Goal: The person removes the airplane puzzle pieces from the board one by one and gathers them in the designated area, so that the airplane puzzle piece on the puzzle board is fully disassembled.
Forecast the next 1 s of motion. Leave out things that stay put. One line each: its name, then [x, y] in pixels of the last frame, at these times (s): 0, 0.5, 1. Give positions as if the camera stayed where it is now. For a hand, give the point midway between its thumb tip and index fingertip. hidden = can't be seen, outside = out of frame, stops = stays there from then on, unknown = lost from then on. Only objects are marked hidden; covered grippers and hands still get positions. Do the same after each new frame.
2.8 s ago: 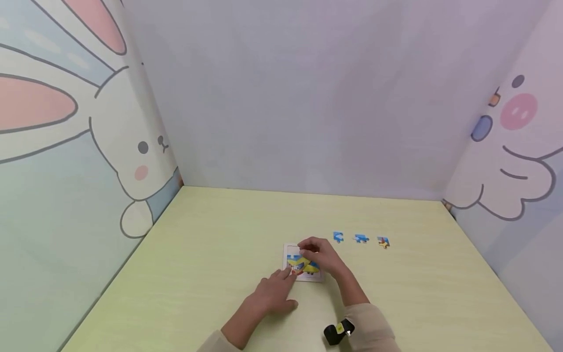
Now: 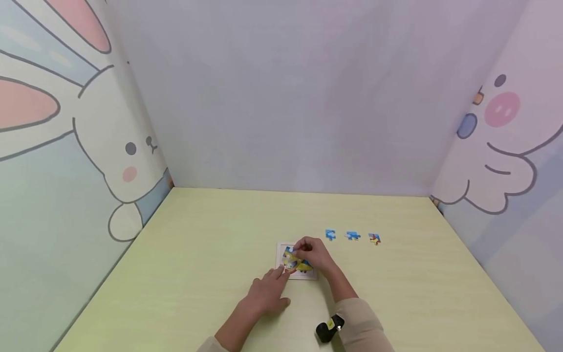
blue and yellow edge puzzle piece: [289, 256] [290, 253] [308, 255]
right hand: [295, 254] [296, 254] [313, 256]

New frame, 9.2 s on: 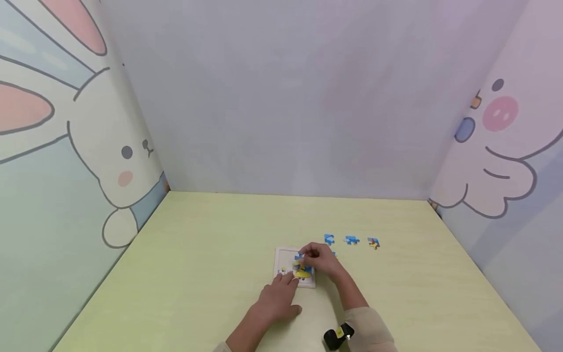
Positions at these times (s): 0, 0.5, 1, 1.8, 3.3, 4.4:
yellow and blue cross-shaped puzzle piece: [300, 260] [317, 260] [326, 261] [353, 259] [357, 256] hidden
left hand: [300, 299] [305, 297] [310, 301] [311, 302] unknown
right hand: [301, 260] [318, 261] [328, 262] [357, 257] [360, 254] [350, 256]

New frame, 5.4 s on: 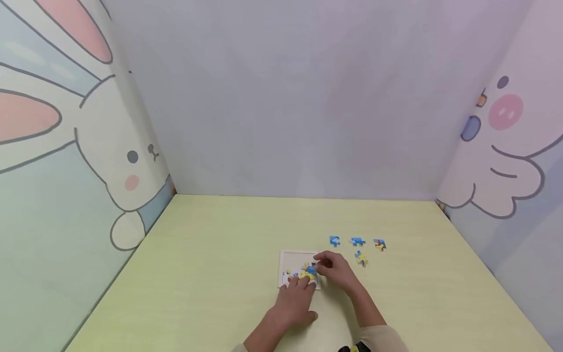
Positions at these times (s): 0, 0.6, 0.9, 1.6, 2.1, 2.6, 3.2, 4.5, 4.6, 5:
blue, yellow and red puzzle piece: [311, 268] [310, 268] [309, 267] [310, 268] [311, 265] [317, 266] [337, 264] [384, 259] stops
right hand: [316, 267] [313, 271] [313, 271] [317, 268] [317, 264] [322, 266] [343, 264] [392, 258] stops

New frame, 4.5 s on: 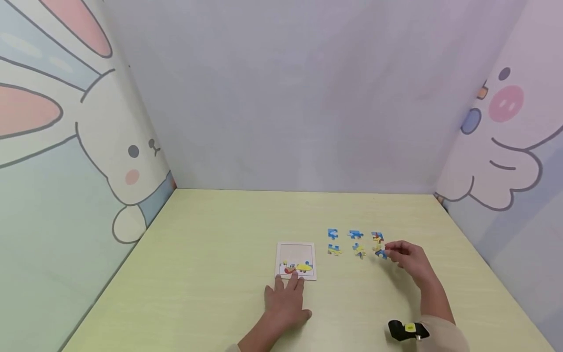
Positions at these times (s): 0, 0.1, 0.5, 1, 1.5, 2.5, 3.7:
right hand: [389, 251] [389, 251] [390, 251] [391, 252] [391, 251] [365, 246] [312, 246]

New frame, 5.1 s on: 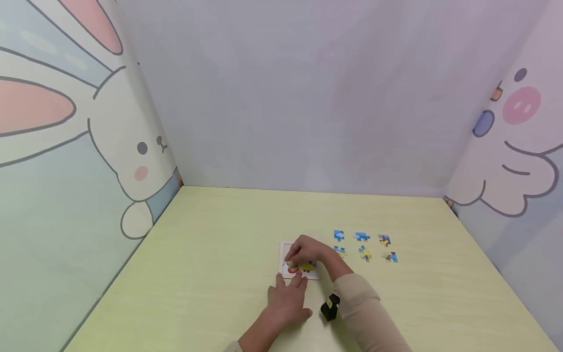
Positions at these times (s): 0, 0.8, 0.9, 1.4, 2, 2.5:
white and red corner puzzle piece: hidden [290, 267] [290, 267] [291, 263] [295, 261] [306, 259]

